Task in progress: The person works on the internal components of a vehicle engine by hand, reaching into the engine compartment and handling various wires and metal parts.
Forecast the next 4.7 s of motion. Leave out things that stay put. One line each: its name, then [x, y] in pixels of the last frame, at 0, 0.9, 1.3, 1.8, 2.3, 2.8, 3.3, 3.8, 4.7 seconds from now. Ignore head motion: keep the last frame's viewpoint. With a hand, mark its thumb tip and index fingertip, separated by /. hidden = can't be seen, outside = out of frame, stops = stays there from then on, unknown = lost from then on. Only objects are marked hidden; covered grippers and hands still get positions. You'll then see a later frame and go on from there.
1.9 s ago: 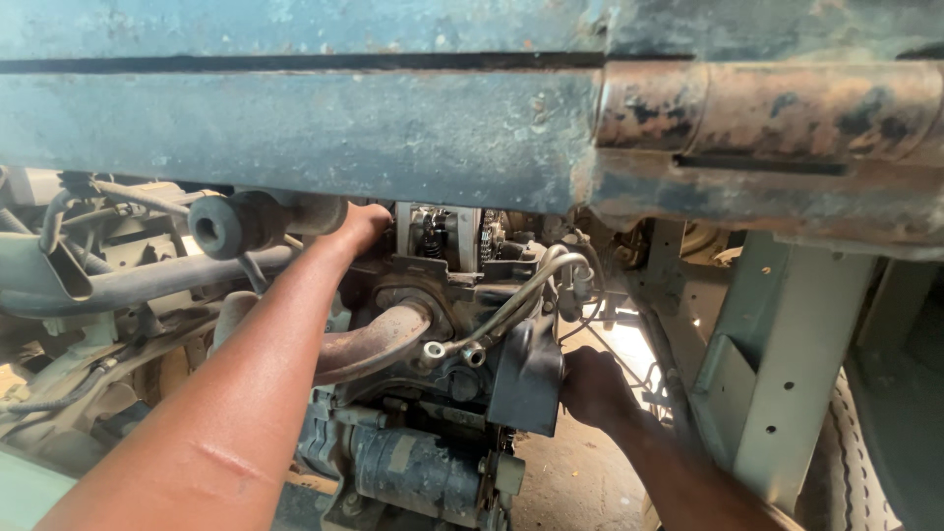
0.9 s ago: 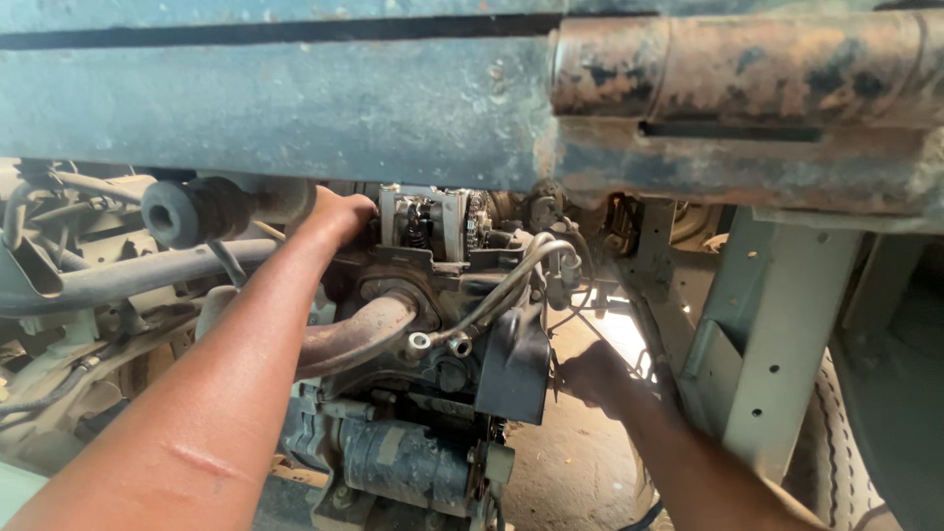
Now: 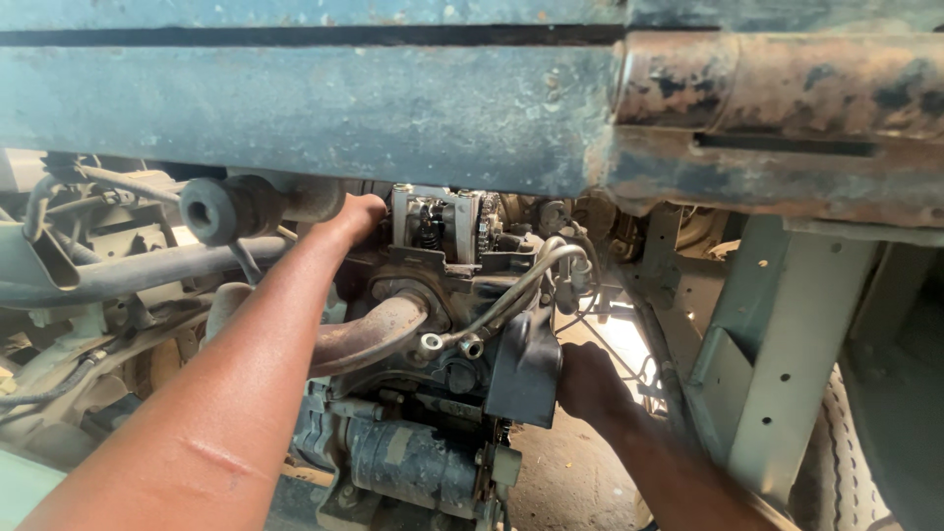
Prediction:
left hand: [379, 212]/[353, 212] [377, 212]/[350, 207] [376, 213]/[349, 209] [373, 208]/[346, 208] [372, 210]/[347, 211] [376, 209]/[350, 207] [376, 211]/[355, 214] [384, 212]/[368, 200] [383, 199]/[374, 190]
right hand: [557, 372]/[559, 374] [561, 375]/[564, 375] [556, 376]/[561, 377] [557, 392]/[566, 401] [559, 381]/[563, 379] [553, 371]/[559, 372] [558, 379]/[565, 383] [562, 381]/[575, 396] [563, 378]/[560, 370]

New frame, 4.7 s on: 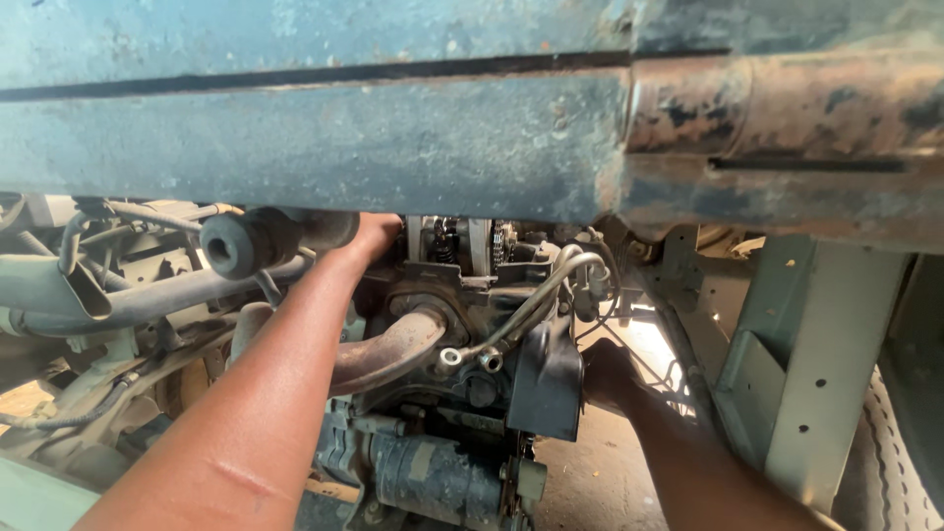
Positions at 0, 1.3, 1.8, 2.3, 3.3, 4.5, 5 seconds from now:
left hand: [399, 212]/[390, 203] [399, 220]/[368, 216] [395, 224]/[374, 228] [397, 221]/[369, 214] [396, 222]/[373, 221] [395, 221]/[381, 223] [393, 225]/[374, 231]
right hand: [586, 385]/[583, 377] [579, 390]/[590, 396] [578, 380]/[589, 383] [577, 377]/[589, 381] [578, 386]/[590, 386] stops

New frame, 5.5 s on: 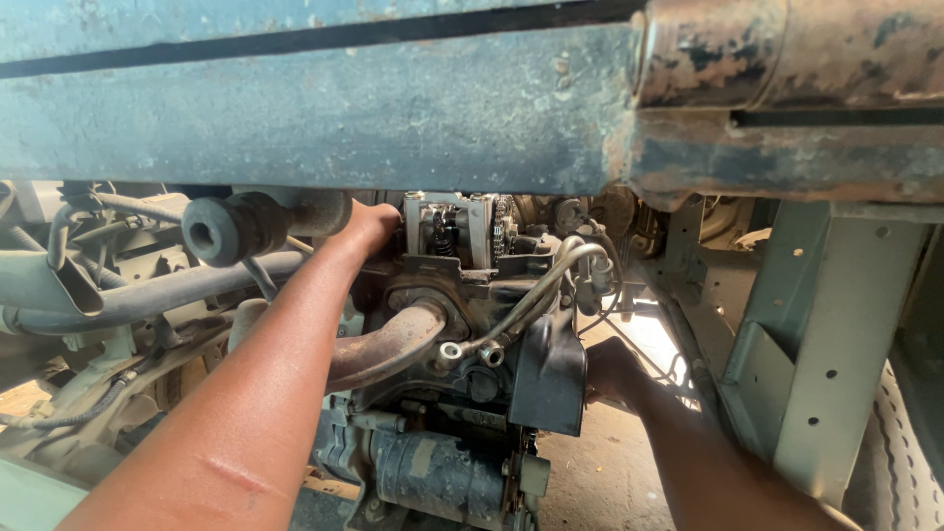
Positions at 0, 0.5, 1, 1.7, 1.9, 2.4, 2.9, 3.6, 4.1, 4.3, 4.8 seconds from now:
left hand: [394, 217]/[376, 224] [394, 217]/[376, 224] [398, 219]/[379, 225] [394, 219]/[376, 224] [400, 220]/[372, 201] [401, 197]/[388, 180] [397, 199]/[388, 185] [392, 213]/[364, 220] stops
right hand: [570, 375]/[574, 373] [573, 373]/[584, 372] [571, 374]/[583, 372] [592, 362]/[593, 370] [587, 338]/[586, 351] [578, 346]/[580, 367] [577, 346]/[577, 366] [591, 349]/[581, 347] [591, 351]/[589, 352] [587, 346]/[580, 353] [587, 343]/[579, 352]

